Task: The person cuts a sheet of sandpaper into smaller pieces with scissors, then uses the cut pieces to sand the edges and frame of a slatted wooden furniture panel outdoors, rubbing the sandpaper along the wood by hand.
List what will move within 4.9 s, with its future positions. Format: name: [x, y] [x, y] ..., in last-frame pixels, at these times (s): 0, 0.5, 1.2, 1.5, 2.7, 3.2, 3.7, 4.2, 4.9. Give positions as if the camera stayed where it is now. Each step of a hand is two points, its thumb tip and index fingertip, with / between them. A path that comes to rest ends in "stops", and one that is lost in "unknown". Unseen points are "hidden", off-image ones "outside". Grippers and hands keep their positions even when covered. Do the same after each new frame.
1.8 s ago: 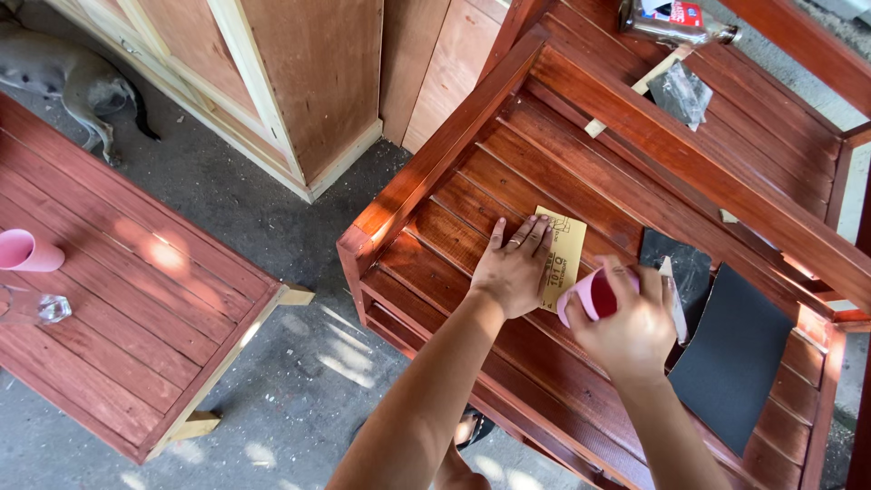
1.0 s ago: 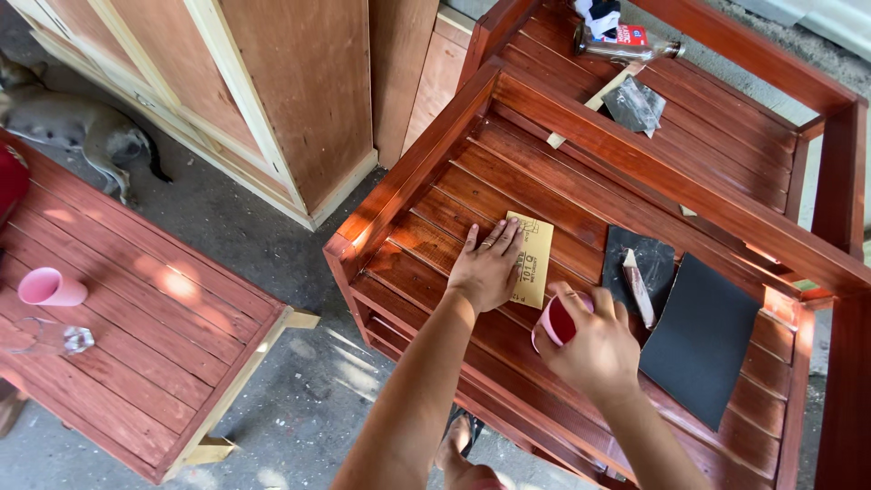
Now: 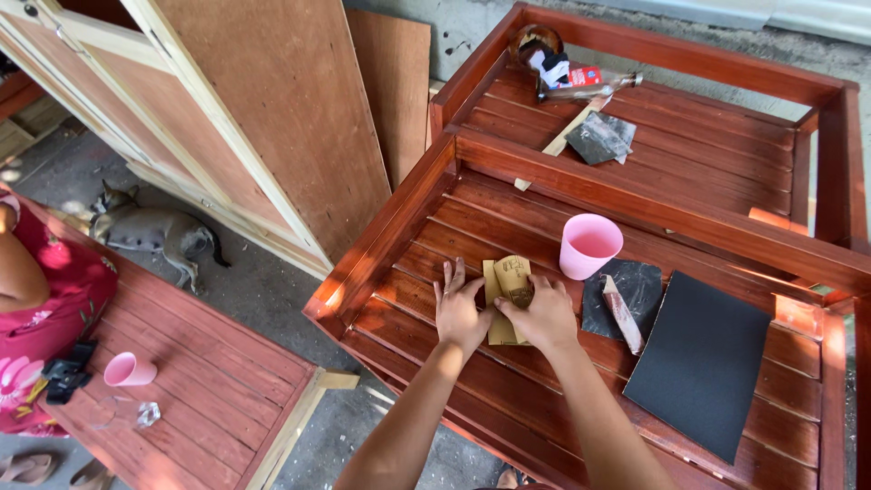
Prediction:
black sandpaper sheet with tan backing: [508, 297] [519, 297] [502, 282] [523, 317] [524, 324] [519, 327] [524, 314] [528, 320] [536, 314]
left hand: [494, 306]/[483, 280] [524, 318]/[495, 280] [477, 291]/[486, 266] [479, 295]/[471, 252] [492, 258]/[492, 256] [496, 260]/[496, 260] [488, 253]/[489, 250] [487, 245]/[487, 244] [477, 238]/[482, 239]
right hand: [504, 299]/[537, 276] [554, 296]/[543, 273] [546, 273]/[559, 239] [517, 263]/[516, 258] [513, 268]/[508, 265] [511, 271]/[510, 268] [528, 256]/[534, 261] [538, 249]/[542, 261] [554, 244]/[560, 261]

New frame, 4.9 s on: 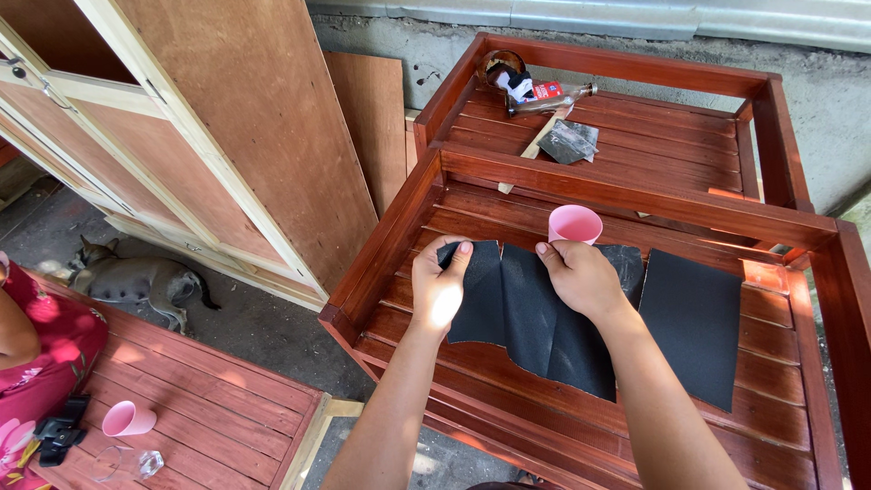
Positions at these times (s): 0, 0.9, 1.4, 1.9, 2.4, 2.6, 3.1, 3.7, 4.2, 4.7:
black sandpaper sheet with tan backing: [533, 310] [514, 291] [514, 284] [537, 264] [592, 268] [561, 284] [534, 296] stops
small black sandpaper piece: hidden hidden hidden [471, 250] [438, 255] [460, 292] [441, 299] stops
left hand: [470, 244]/[475, 245] [444, 240]/[440, 244] [440, 237]/[441, 253] [457, 244]/[456, 253] [421, 260]/[418, 275] [447, 284]/[424, 278] [515, 265]/[516, 255] [531, 259]/[527, 251] [530, 254]/[529, 252] [520, 246]/[519, 246]
right hand: [542, 242]/[550, 259] [575, 256]/[563, 264] [577, 253]/[565, 266] [601, 251]/[586, 263] [623, 257]/[610, 269] [603, 262]/[598, 273] [557, 270]/[574, 249] [538, 261]/[539, 261] [539, 258]/[543, 259] [553, 252]/[564, 242]

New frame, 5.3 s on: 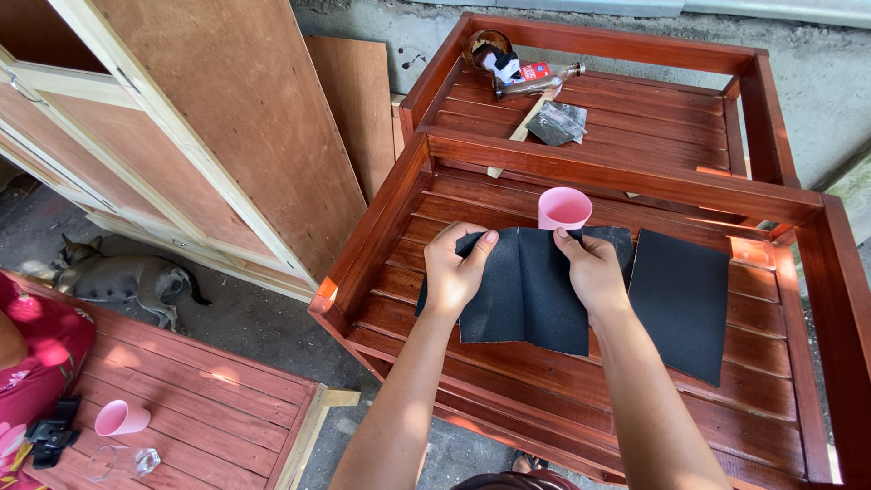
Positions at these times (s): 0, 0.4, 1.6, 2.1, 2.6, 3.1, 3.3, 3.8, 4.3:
black sandpaper sheet with tan backing: [525, 289] [529, 276] [572, 256] [609, 268] [447, 291] [603, 266] [640, 283] stops
small black sandpaper piece: [422, 297] [422, 297] [422, 297] [422, 297] [446, 320] [608, 219] [650, 260] hidden hidden
small black sandpaper piece with tan backing: hidden hidden [513, 246] [397, 251] [406, 277] [510, 280] [563, 285] [585, 287] hidden
left hand: [496, 232]/[492, 235] [482, 228]/[483, 234] [502, 244]/[491, 262] [386, 251]/[389, 257] [391, 277]/[399, 276] [489, 272]/[493, 271] [545, 272]/[546, 280] [540, 289]/[533, 267] [474, 422]/[477, 403]
right hand: [563, 230]/[552, 254] [570, 227]/[557, 247] [610, 245]/[607, 259] [635, 258]/[629, 274] [453, 298]/[481, 284] [585, 265]/[602, 258] [613, 284]/[669, 274] [614, 317]/[629, 298] [519, 474]/[527, 454]

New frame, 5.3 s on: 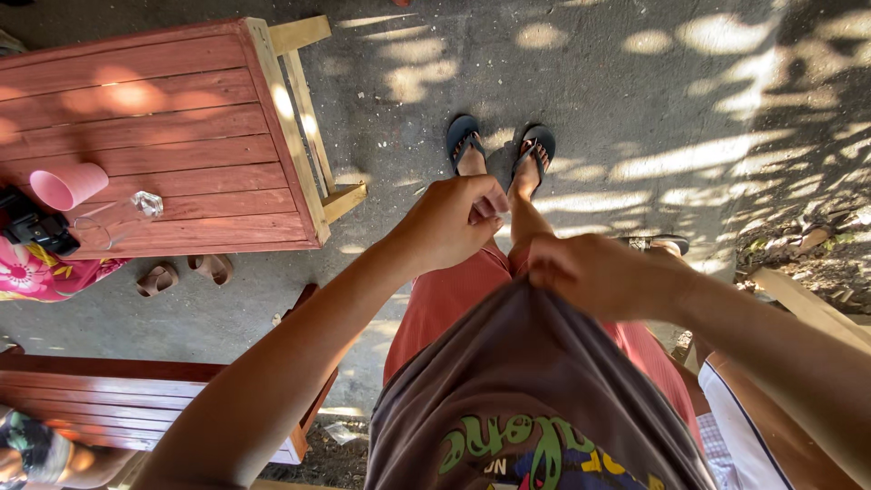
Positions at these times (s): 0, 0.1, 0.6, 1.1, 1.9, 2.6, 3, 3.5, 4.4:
left hand: [500, 223]/[500, 214] [489, 255]/[494, 239] [531, 224]/[534, 211] [554, 163]/[556, 151] [583, 189]/[586, 184] [574, 132]/[577, 133] outside outside outside
right hand: [538, 278]/[535, 270] [551, 216]/[554, 219] [620, 242]/[622, 249] [628, 235]/[630, 240] [599, 218]/[597, 222] [611, 110]/[602, 115] outside unknown

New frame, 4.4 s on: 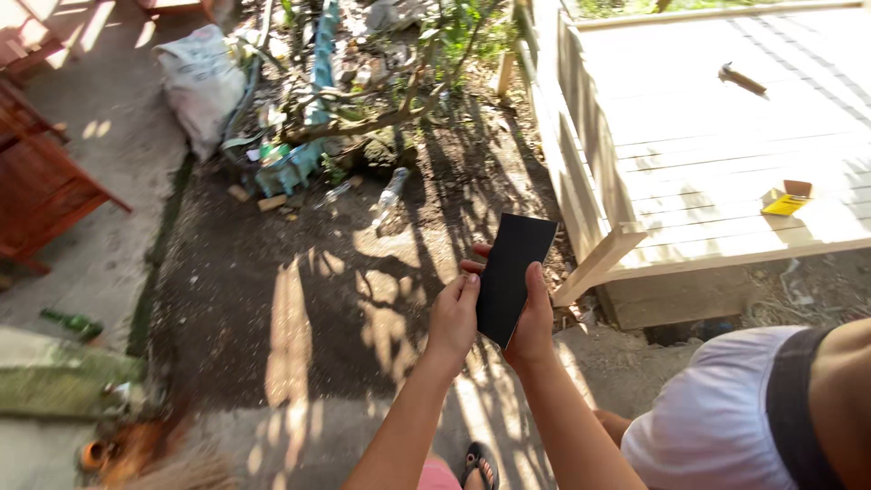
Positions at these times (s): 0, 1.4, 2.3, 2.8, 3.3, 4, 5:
small black sandpaper piece with tan backing: [513, 278] [594, 120] [608, 167] [601, 129] [605, 127] [616, 202] [621, 217]
left hand: [471, 275]/[485, 282] [558, 136]/[558, 118] [599, 110]/[609, 112] [592, 101]/[598, 104] [619, 141]/[628, 145] [600, 177]/[619, 177] [607, 171]/[628, 168]
right hand: [542, 265]/[490, 248] [570, 148]/[600, 142] [580, 194]/[614, 189] [578, 171]/[605, 159] [563, 149]/[603, 151] [580, 232]/[611, 232] [602, 238]/[635, 245]

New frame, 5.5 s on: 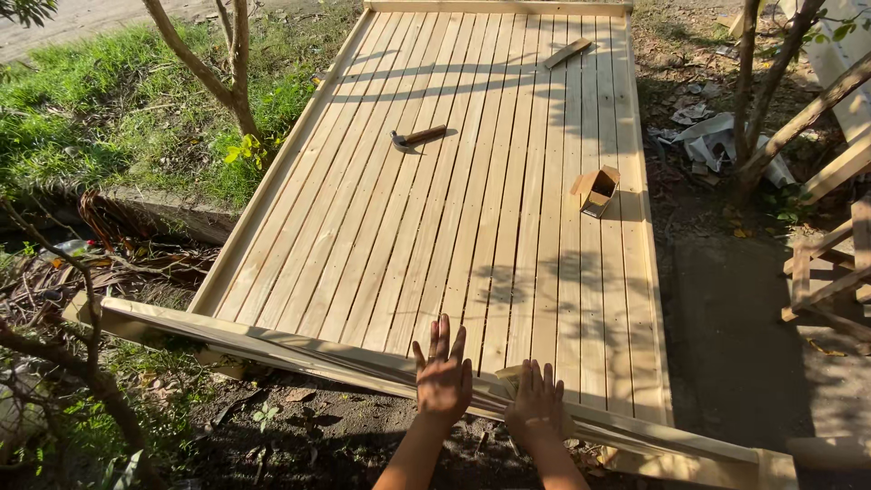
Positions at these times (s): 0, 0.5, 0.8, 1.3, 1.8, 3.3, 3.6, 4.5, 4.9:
small black sandpaper piece with tan backing: [514, 380] [414, 367] [522, 376] [380, 347] [378, 355] [638, 437] [683, 430] [703, 459] [709, 463]
left hand: [469, 358]/[461, 323] [377, 342]/[362, 307] [407, 344]/[401, 316] [343, 356]/[334, 327] [350, 347]/[328, 317] [582, 391]/[574, 362] [610, 405]/[599, 375] [638, 434]/[619, 407] [641, 435]/[619, 412]
right hand: [516, 402]/[530, 360] [377, 385]/[383, 335] [512, 404]/[523, 356] [384, 377]/[392, 330] [361, 383]/[372, 334] [647, 461]/[647, 408] [702, 451]/[683, 414] [711, 458]/[700, 454] [728, 474]/outside

